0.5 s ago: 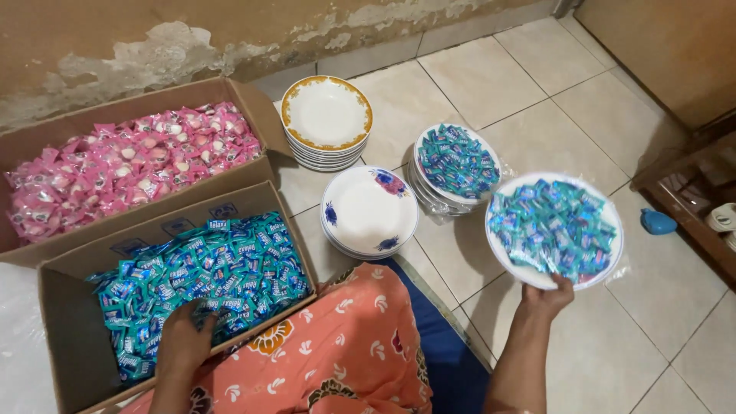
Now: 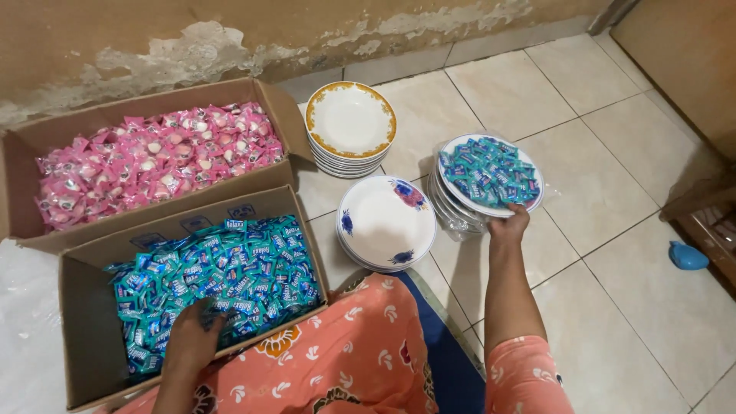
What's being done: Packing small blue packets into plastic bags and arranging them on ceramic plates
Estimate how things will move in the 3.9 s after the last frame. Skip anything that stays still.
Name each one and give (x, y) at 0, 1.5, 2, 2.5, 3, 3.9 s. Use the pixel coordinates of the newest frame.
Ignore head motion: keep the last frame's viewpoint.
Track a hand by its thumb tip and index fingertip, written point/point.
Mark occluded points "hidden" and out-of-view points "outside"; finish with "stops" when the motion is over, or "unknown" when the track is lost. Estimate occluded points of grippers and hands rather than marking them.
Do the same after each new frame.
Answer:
bagged plate of blue packets: (490, 175) (444, 217) stops
white plate with blue and red flowers: (386, 221) (344, 265) (295, 364) hidden hidden hidden
left hand: (224, 314)/(207, 298) (215, 311)/(203, 292) (135, 304)/(120, 285) (122, 327)/(122, 292) (10, 329)/outside outside
right hand: (506, 204)/(509, 190) (416, 232)/(445, 219) (450, 246)/(480, 235) (395, 301)/(419, 276) (393, 285)/(417, 259) (347, 284)/(368, 249)

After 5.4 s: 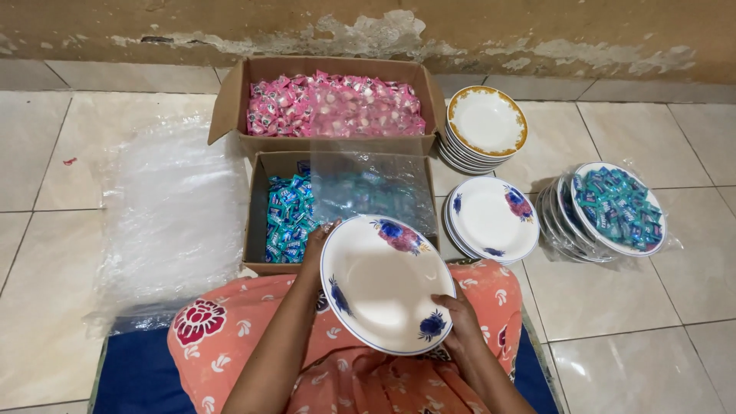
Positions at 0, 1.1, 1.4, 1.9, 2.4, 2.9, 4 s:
white plate with blue and red flowers: (388, 284) (392, 249) (379, 250) (360, 267) (356, 260) (349, 254) (337, 231)
clear plastic bag: (370, 178) (341, 202) (333, 196) (347, 230) (344, 244) (348, 280) (342, 266)
left hand: (341, 222)/(343, 233) (357, 257)/(357, 252) (339, 267)/(339, 266) (317, 276)/(321, 277) (308, 286)/(325, 299) (304, 303)/(314, 313) (319, 323)/(304, 299)
right hand: (431, 299)/(436, 272) (431, 273)/(443, 262) (445, 267)/(463, 255) (416, 287)/(424, 251) (426, 279)/(426, 276) (428, 309)/(438, 314) (424, 288)/(419, 287)

